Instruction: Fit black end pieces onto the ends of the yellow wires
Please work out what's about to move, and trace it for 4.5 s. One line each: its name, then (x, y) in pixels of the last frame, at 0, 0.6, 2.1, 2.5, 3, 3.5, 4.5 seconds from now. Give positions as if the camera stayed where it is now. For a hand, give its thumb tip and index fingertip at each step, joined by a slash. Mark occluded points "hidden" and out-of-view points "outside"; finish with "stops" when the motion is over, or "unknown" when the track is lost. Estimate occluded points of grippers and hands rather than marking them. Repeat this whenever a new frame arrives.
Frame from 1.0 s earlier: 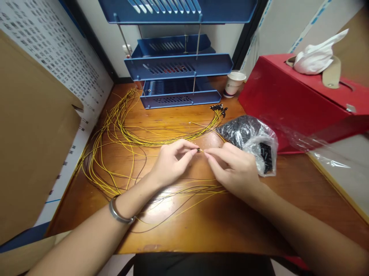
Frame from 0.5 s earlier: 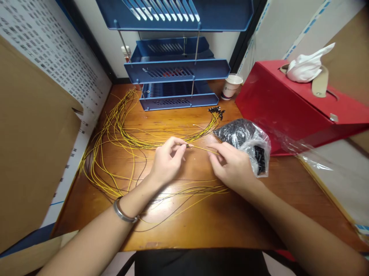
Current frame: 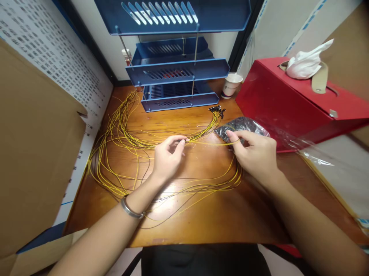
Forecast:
small black end piece: (186, 141) (188, 143) (202, 152) (204, 150) (205, 151) (203, 154) (204, 149)
single yellow wire: (206, 143) (210, 146) (196, 150) (195, 146) (194, 146) (198, 154) (197, 146)
left hand: (185, 141)/(187, 140) (189, 143)/(191, 143) (196, 146)/(194, 157) (188, 140)/(189, 142) (186, 139)/(184, 145) (199, 150)/(197, 155) (196, 145)/(195, 149)
right hand: (230, 133)/(229, 135) (240, 140)/(238, 128) (204, 155)/(203, 152) (205, 153)/(205, 151) (205, 154)/(205, 152) (203, 157)/(203, 155) (205, 153)/(205, 152)

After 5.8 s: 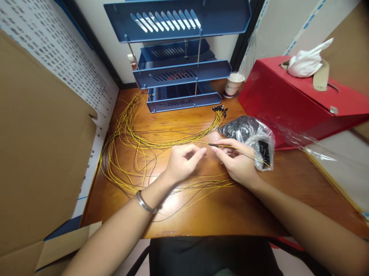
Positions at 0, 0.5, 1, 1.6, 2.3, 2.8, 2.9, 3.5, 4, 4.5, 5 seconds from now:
left hand: (207, 149)/(205, 155) (207, 149)/(207, 147) (206, 147)/(206, 149) (207, 149)/(209, 147) (205, 149)/(208, 149) (205, 149)/(209, 147) (205, 149)/(209, 147) (205, 149)/(207, 148) (202, 144)/(201, 145) (193, 136)/(191, 138) (206, 149)/(208, 146)

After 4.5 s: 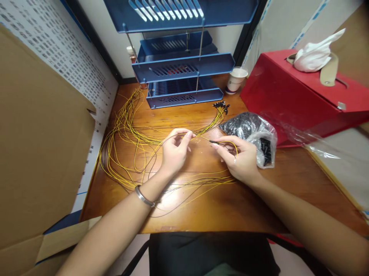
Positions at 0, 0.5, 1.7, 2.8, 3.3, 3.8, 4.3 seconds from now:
left hand: (193, 132)/(192, 135) (207, 146)/(208, 143) (200, 141)/(204, 142) (197, 136)/(197, 139) (204, 142)/(204, 142) (197, 136)/(197, 140) (205, 141)/(203, 144)

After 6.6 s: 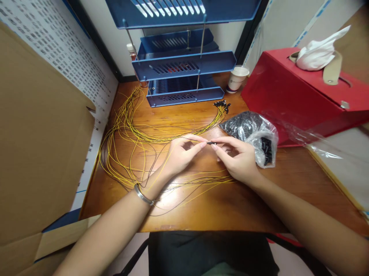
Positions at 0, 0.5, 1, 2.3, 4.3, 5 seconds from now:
single yellow wire: (202, 141) (201, 143) (199, 168) (198, 132) hidden (127, 109)
left hand: (207, 143)/(207, 144) (198, 131)/(201, 138) (182, 120)/(189, 135) (183, 121)/(191, 138) unknown
right hand: (212, 147)/(209, 143) (211, 150)/(210, 150) (229, 218)/(228, 219) (221, 104)/(225, 100) (199, 138)/(195, 139) (199, 137)/(193, 136)

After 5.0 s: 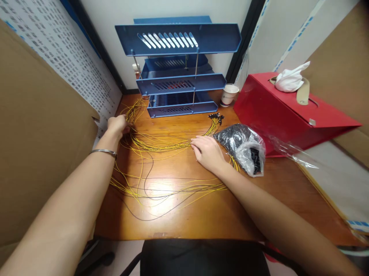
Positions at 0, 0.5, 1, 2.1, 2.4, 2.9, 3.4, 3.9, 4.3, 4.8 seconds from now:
bundle of yellow wires with bare ends: (183, 189) (183, 189) (183, 189) (217, 166) (210, 163) (220, 163) (201, 180) (191, 186) stops
left hand: (129, 112)/(130, 114) (176, 146)/(172, 132) (177, 147)/(177, 146) (210, 177)/(209, 178) (211, 173)/(204, 173) (221, 183)/(214, 176) (183, 182)/(188, 184) (200, 156)/(198, 152) (198, 153)/(197, 154) (193, 151)/(192, 152)
right hand: (194, 146)/(189, 145) (207, 145)/(202, 143) (237, 156)/(235, 158) (245, 152)/(236, 151) (239, 155)/(233, 154) (218, 154)/(225, 156) (227, 150)/(222, 150) (217, 150)/(215, 153) (213, 152)/(213, 154) (217, 147)/(217, 148)

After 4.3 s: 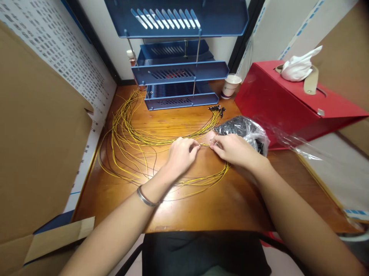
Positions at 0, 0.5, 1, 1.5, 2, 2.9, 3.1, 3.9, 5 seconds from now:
single yellow wire: (205, 145) (207, 144) (199, 144) (201, 142) (201, 144) (200, 145) (200, 147) (199, 150) (196, 144)
left hand: (198, 147)/(198, 148) (193, 144)/(192, 145) (195, 146)/(195, 147) (197, 145)/(197, 146) (198, 146)/(197, 145) (197, 147)/(196, 147) (197, 148)/(197, 149) (195, 150)/(197, 152) (187, 132)/(185, 136)
right hand: (214, 145)/(213, 148) (218, 140)/(217, 141) (205, 147)/(200, 144) (208, 144)/(202, 145) (205, 146)/(202, 146) (202, 147)/(200, 149) (202, 148)/(201, 151) (201, 150)/(201, 154) (199, 149)/(199, 156)

